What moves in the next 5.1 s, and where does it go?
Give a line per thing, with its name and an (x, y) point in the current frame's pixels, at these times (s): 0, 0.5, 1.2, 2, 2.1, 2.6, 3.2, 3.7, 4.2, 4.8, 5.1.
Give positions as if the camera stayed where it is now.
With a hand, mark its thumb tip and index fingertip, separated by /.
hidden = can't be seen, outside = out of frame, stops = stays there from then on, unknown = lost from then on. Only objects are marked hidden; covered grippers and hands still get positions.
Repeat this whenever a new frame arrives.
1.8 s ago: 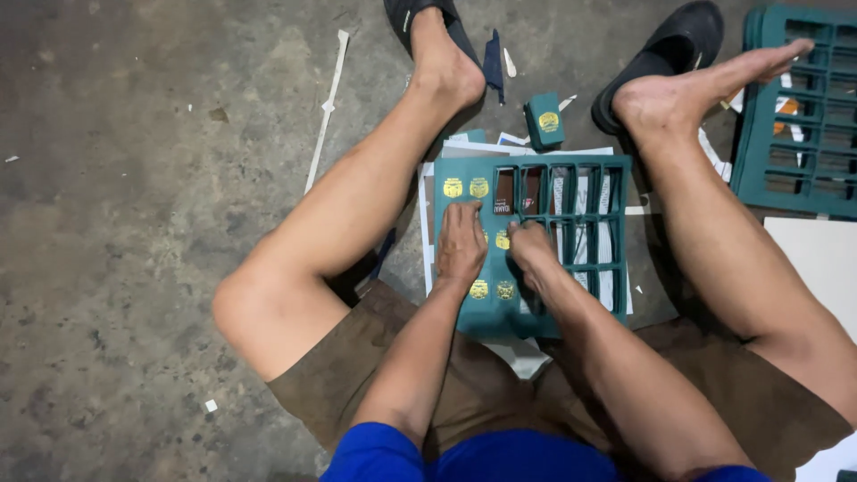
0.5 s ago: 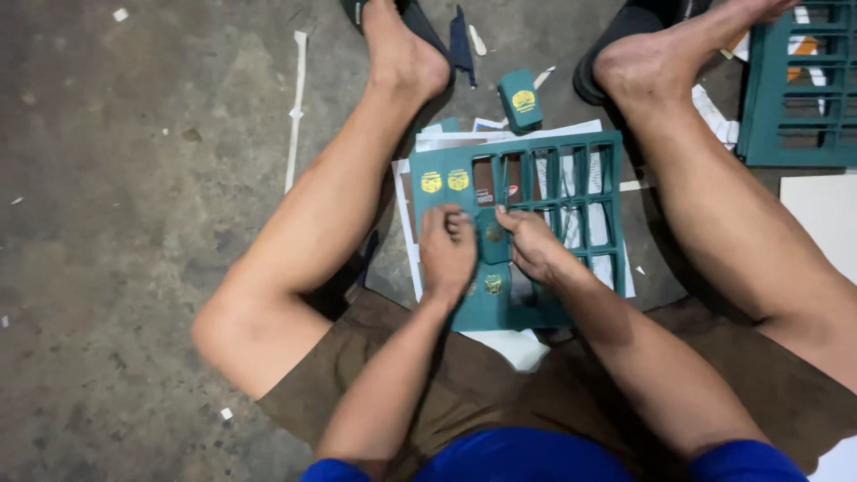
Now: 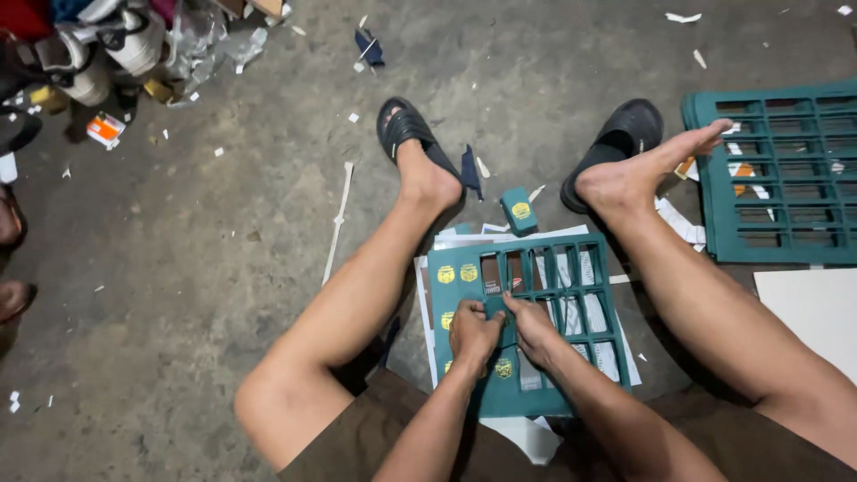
bundle of teal cards with yellow logo: (495, 316) (494, 313) (493, 326) (490, 330) (489, 330) (488, 320) (482, 323) (487, 320) (514, 313) (580, 331) (568, 343)
left hand: (502, 314)/(480, 309) (506, 312)/(481, 305) (499, 315)/(485, 313) (498, 323)/(492, 317) (497, 324)/(491, 317) (499, 323)/(490, 310) (496, 327)/(489, 314) (496, 327)/(485, 310) (501, 348)/(490, 313) (490, 323)/(478, 303) (523, 329)/(505, 301)
right hand: (506, 294)/(494, 301) (506, 292)/(495, 299) (504, 299)/(493, 306) (501, 299)/(492, 316) (501, 299)/(491, 317) (499, 289)/(496, 301) (504, 288)/(495, 306) (500, 343)/(499, 296) (519, 319)/(522, 299) (595, 319)/(582, 312) (582, 340)/(548, 322)

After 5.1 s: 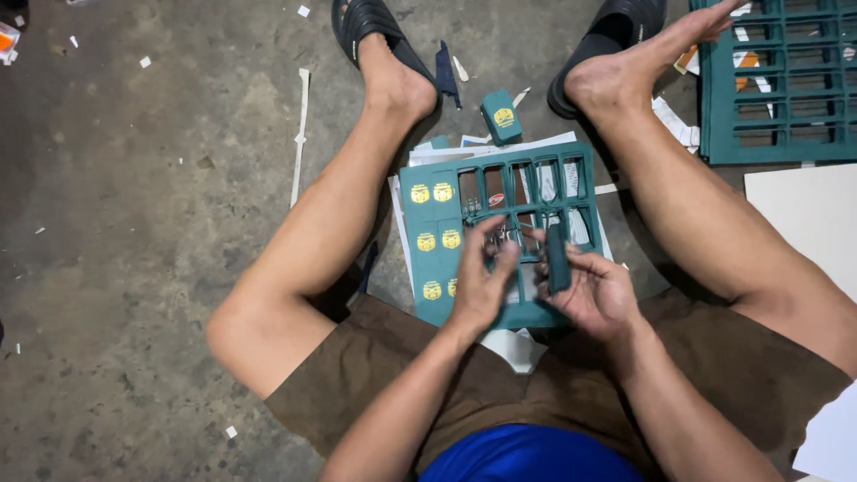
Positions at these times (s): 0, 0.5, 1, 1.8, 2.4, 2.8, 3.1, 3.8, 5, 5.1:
bundle of teal cards with yellow logo: (557, 257) (534, 273) (521, 270) (534, 264) (493, 273) (513, 278) (503, 282) (514, 296) (508, 310) (509, 311)
left hand: (510, 245)/(491, 217) (561, 298)/(540, 233) (557, 284)/(544, 245) (489, 258)/(481, 214) (497, 263)/(496, 238) (497, 268)/(506, 236) (482, 253)/(497, 257) (479, 251)/(496, 270) (490, 274)/(510, 289) (492, 275)/(511, 291)
right hand: (572, 253)/(537, 236) (550, 279)/(520, 271) (545, 273)/(527, 258) (542, 275)/(564, 227) (562, 271)/(555, 249) (535, 289)/(522, 277) (515, 305)/(513, 268) (535, 295)/(528, 284) (565, 297)/(548, 294) (567, 298)/(548, 296)

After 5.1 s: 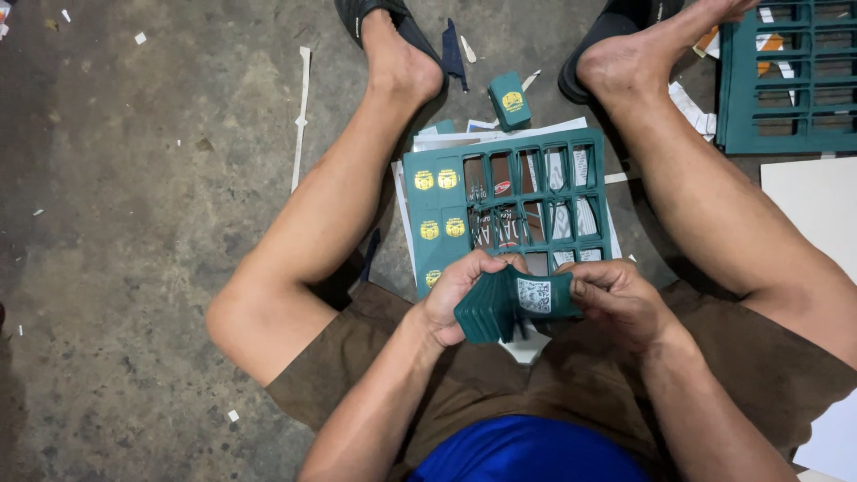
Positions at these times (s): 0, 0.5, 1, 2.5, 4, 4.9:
bundle of teal cards with yellow logo: (517, 299) (520, 295) (520, 288) (493, 266) (527, 108) (527, 108)
left hand: (501, 261)/(521, 278) (500, 260)/(517, 276) (492, 253)/(506, 265) (485, 260)/(486, 227) (413, 250)/(410, 238) (434, 279)/(424, 273)
right hand: (577, 287)/(558, 283) (576, 285)/(556, 281) (542, 299)/(537, 274) (506, 291)/(513, 276) (553, 208)/(568, 185) (610, 273)/(631, 244)

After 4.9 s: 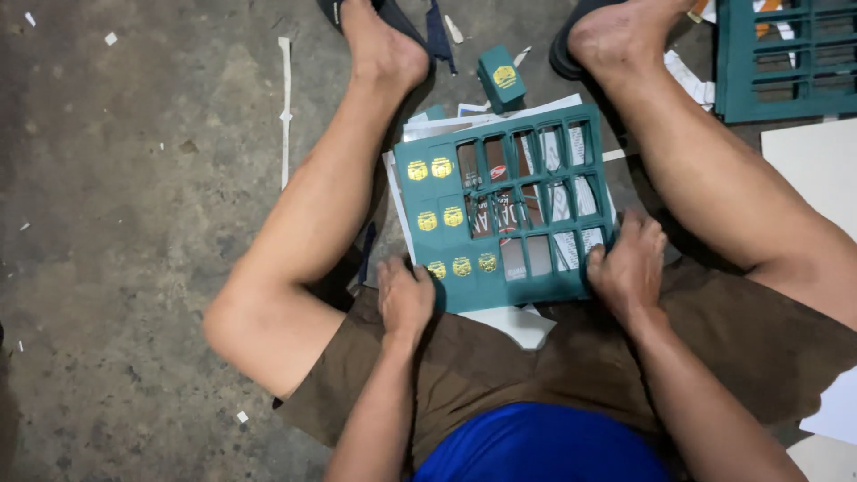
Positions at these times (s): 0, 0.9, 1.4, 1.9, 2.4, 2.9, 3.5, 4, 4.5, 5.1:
stack of teal die-cut sheets: (508, 209) (513, 216) (515, 217) (517, 216) (517, 220) (517, 223) (518, 223) (513, 222) (509, 211) (516, 215)
left hand: (419, 264)/(408, 257) (454, 220)/(454, 205) (455, 220)/(455, 205) (454, 222)/(455, 203) (455, 226)/(456, 205) (454, 226)/(456, 204) (456, 224)/(456, 205) (451, 222)/(452, 203) (450, 214)/(451, 202) (450, 248)/(437, 229)
right hand: (595, 249)/(616, 219) (495, 272)/(497, 262) (495, 246)/(495, 260) (503, 241)/(494, 248) (498, 244)/(488, 255) (495, 244)/(485, 261) (499, 243)/(490, 258) (492, 244)/(485, 255) (488, 233)/(480, 250) (495, 234)/(479, 248)

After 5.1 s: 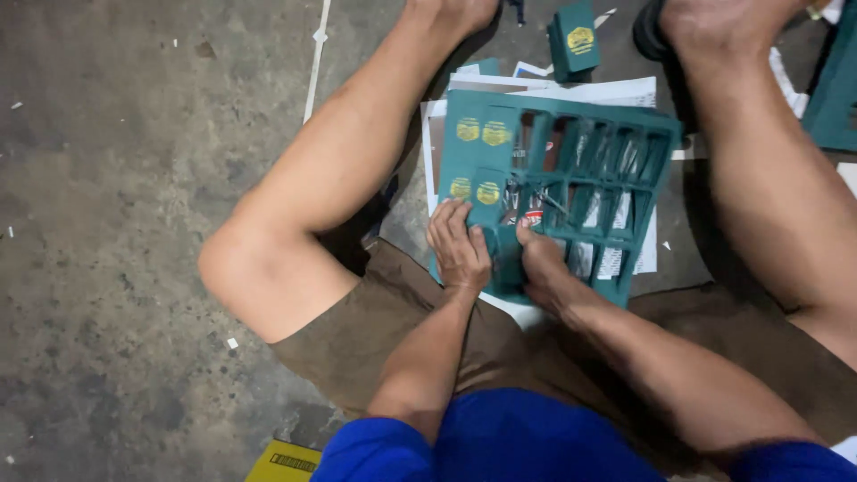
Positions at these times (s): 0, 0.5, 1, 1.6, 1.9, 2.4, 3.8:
stack of teal die-cut sheets: (546, 202) (546, 202) (543, 198) (541, 187) (540, 190) (538, 184) (552, 187)
bundle of teal cards with yellow logo: (505, 254) (504, 249) (503, 246) (507, 240) (505, 236) (509, 233) (490, 265)
left hand: (475, 226)/(465, 203) (474, 220)/(465, 203) (508, 254)/(483, 245) (515, 244)/(484, 239) (519, 239)/(490, 241) (519, 210)/(524, 219) (507, 271)/(502, 268)
right hand: (522, 219)/(501, 230) (518, 217)/(500, 231) (517, 209)/(498, 221) (518, 202)/(503, 213) (519, 202)/(505, 221) (527, 198)/(510, 223) (522, 224)/(508, 225)

